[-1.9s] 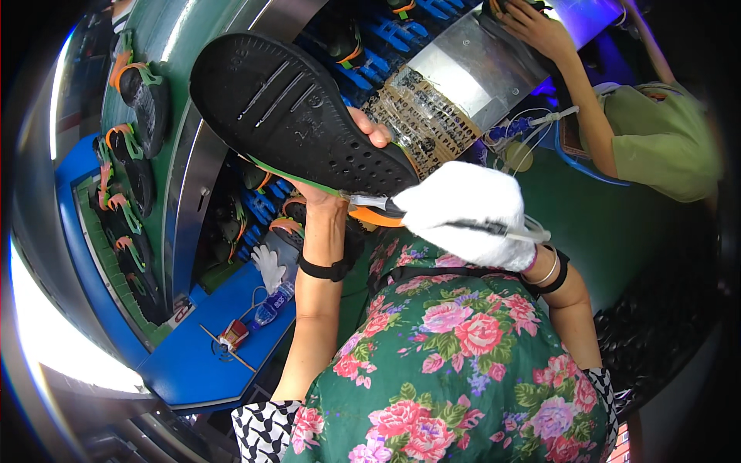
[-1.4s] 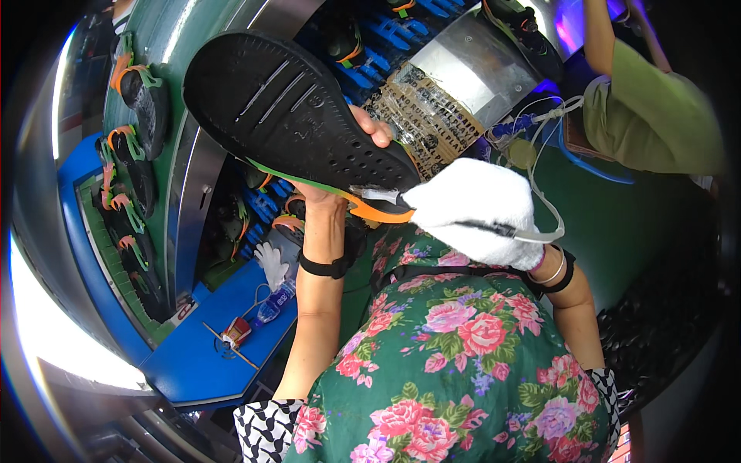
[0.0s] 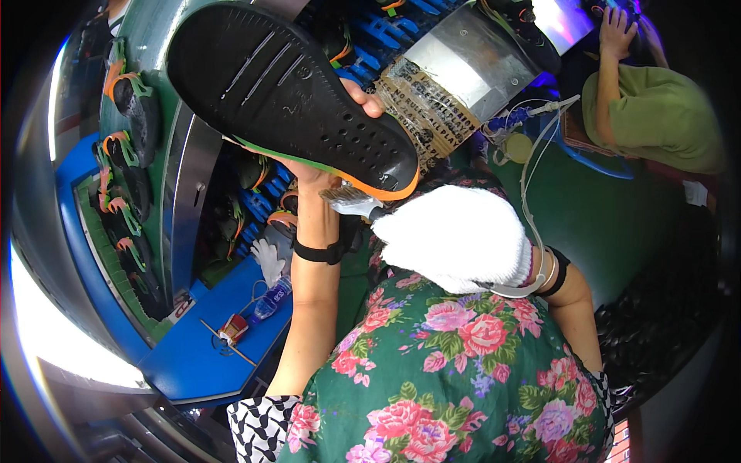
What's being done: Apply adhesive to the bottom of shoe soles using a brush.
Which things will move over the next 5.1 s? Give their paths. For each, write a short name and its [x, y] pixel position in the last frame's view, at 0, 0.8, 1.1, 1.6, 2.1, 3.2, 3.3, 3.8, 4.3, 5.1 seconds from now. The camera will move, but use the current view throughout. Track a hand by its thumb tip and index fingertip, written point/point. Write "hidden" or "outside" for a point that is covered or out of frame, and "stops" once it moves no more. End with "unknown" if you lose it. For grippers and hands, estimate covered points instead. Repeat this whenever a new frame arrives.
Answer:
black shoe sole with orange and green trim: [289, 98] [290, 92] [286, 90] [282, 91] [339, 91] [441, 109] [446, 106] [391, 123] [377, 116] [372, 119]
glue brush with feed tube: [405, 226] [410, 214] [437, 206] [438, 203] [431, 195] [440, 186] [453, 200] [491, 127] [473, 155] [466, 154]
left hand: [246, 137]/[343, 89] [245, 129]/[348, 84] [246, 133]/[340, 81] [252, 122]/[341, 84] [256, 92]/[366, 62] [415, 50]/[440, 89] [425, 54]/[439, 92] [357, 100]/[405, 115] [363, 122]/[387, 115] [373, 141]/[372, 128]
right hand: [408, 257]/[394, 246] [415, 243]/[398, 238] [437, 226]/[421, 220] [439, 222]/[427, 211] [431, 221]/[415, 213] [443, 213]/[421, 211] [447, 215]/[428, 213] [464, 130]/[458, 110] [448, 163]/[436, 146] [444, 162]/[437, 157]

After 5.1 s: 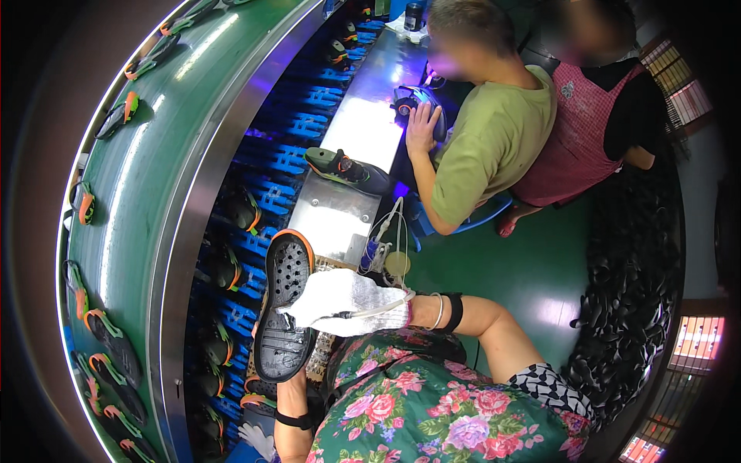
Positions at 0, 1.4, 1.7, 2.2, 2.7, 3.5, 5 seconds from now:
black shoe sole with orange and green trim: [281, 304] [278, 306] [279, 305] [278, 311] [289, 303] [284, 298] [246, 285]
glue brush with feed tube: [324, 314] [316, 315] [318, 313] [313, 319] [314, 311] [277, 300] [304, 336]
left hand: [288, 321]/[285, 310] [279, 317]/[282, 301] [282, 321]/[287, 300] [285, 325]/[292, 299] [262, 319]/[296, 289] [266, 319]/[301, 285] [226, 305]/[263, 255]
right hand: [315, 324]/[307, 324] [313, 327]/[305, 327] [313, 325]/[306, 324] [310, 328]/[302, 329] [312, 318]/[295, 313] [283, 312]/[258, 305] [311, 347]/[290, 344]

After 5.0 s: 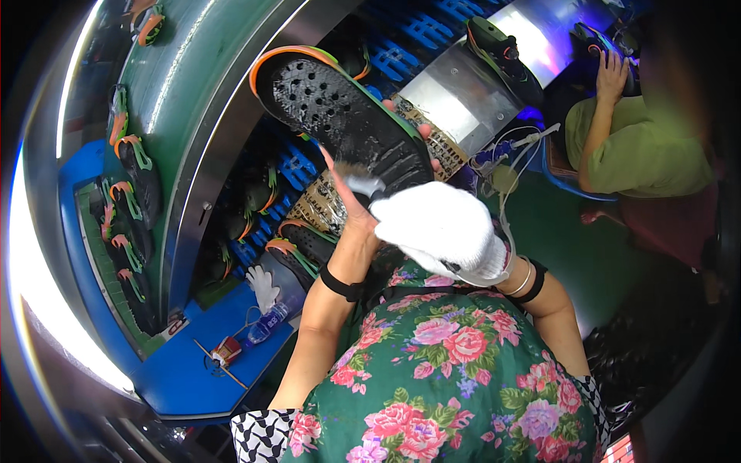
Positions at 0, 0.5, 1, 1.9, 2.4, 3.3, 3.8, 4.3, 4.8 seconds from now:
black shoe sole with orange and green trim: [347, 125] [338, 130] [344, 119] [429, 137] [433, 156] [417, 142] [380, 133] [321, 143] [317, 158]
glue brush with feed tube: [408, 218] [426, 209] [422, 239] [438, 244] [447, 218] [494, 105] [482, 172] [501, 171] [496, 175]
left hand: [310, 141]/[387, 99] [303, 138]/[376, 93] [298, 141]/[376, 92] [371, 126]/[405, 125] [396, 134]/[421, 143] [381, 137]/[432, 140] [333, 139]/[402, 125] [284, 171]/[344, 153] [247, 227]/[343, 149]
right hand: [405, 234]/[387, 221] [421, 228]/[414, 217] [421, 256]/[405, 246] [444, 262]/[421, 249] [453, 253]/[433, 244] [479, 115]/[472, 105] [497, 188]/[498, 178] [512, 173]/[514, 159] [504, 175]/[502, 160]

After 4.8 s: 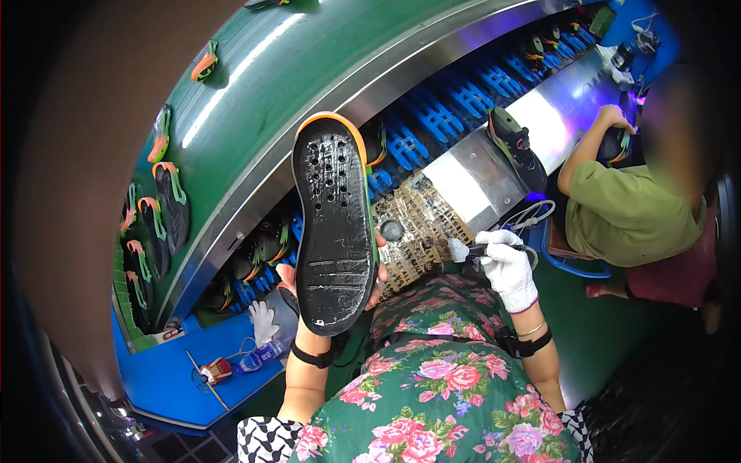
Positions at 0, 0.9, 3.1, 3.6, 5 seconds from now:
black shoe sole with orange and green trim: [336, 223] [342, 234] hidden hidden [209, 147]
glue brush with feed tube: [484, 251] [470, 255] [473, 215] [456, 218] [400, 272]
black shoe sole with orange and green trim: hidden hidden outside outside [376, 271]
left hand: [272, 267]/[357, 219] [278, 309]/[319, 249] outside outside [354, 290]/[386, 259]
right hand: [491, 251]/[491, 238] [476, 253]/[477, 242] [468, 217]/[463, 209] [456, 216]/[450, 209] [404, 282]/[394, 267]

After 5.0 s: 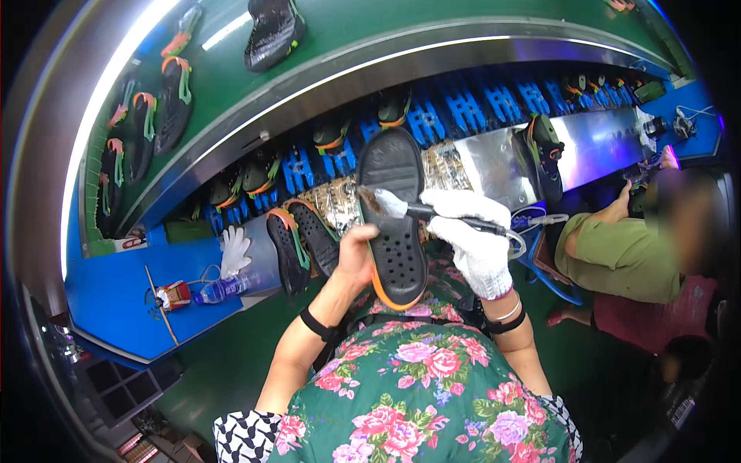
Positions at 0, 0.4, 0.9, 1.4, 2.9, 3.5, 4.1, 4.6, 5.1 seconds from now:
glue brush with feed tube: [438, 215] [431, 202] [442, 168] [411, 209] [413, 237] [414, 245] [431, 240] stops
black shoe sole with orange and green trim: [393, 218] [388, 201] [400, 199] hidden [366, 183] [362, 164] [362, 155] [363, 145] [370, 139]
left hand: [365, 231]/[403, 209] [328, 189]/[389, 176] [350, 187]/[403, 171] unknown
right hand: [439, 227]/[433, 209] [425, 208]/[425, 191] [425, 191]/[423, 166] [405, 230]/[394, 206] [405, 251]/[399, 234] [407, 260]/[401, 246] [426, 248]/[425, 235] stops

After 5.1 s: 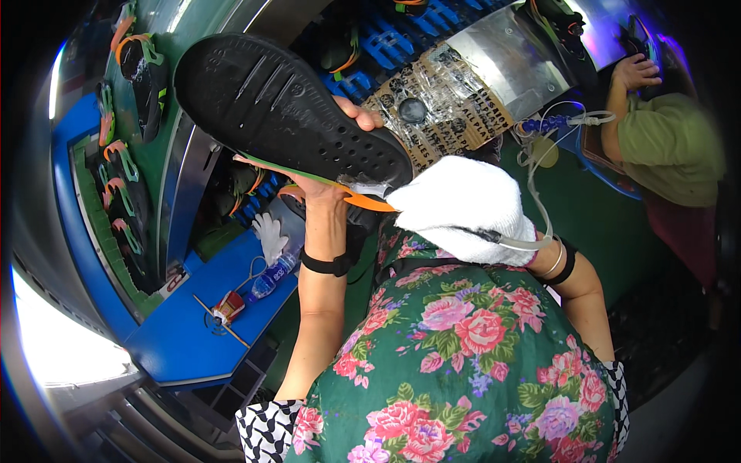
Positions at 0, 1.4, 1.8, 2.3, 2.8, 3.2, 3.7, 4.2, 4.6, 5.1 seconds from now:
glue brush with feed tube: [423, 213] [440, 211] [418, 223] [439, 214] [446, 226] [442, 228] [449, 238] [450, 205] [453, 204] [487, 130]
black shoe sole with orange and green trim: [292, 118] [277, 119] [287, 106] [292, 107] [293, 104] [339, 96] [399, 104] [440, 120] [438, 128] [415, 110]
left hand: [245, 165]/[343, 106] [293, 131]/[342, 102] [285, 134]/[346, 91] [278, 136]/[341, 91] [291, 129]/[360, 102] [277, 106]/[380, 75] [304, 71]/[427, 76] [398, 64]/[450, 97] [423, 74]/[448, 110] [379, 77]/[434, 88]
right hand: [420, 224]/[408, 215] [438, 229]/[422, 221] [418, 246]/[405, 239] [436, 238]/[425, 237] [455, 246]/[447, 236] [443, 242]/[430, 238] [456, 255]/[444, 253] [454, 231]/[436, 229] [459, 230]/[444, 230] [480, 140]/[476, 131]

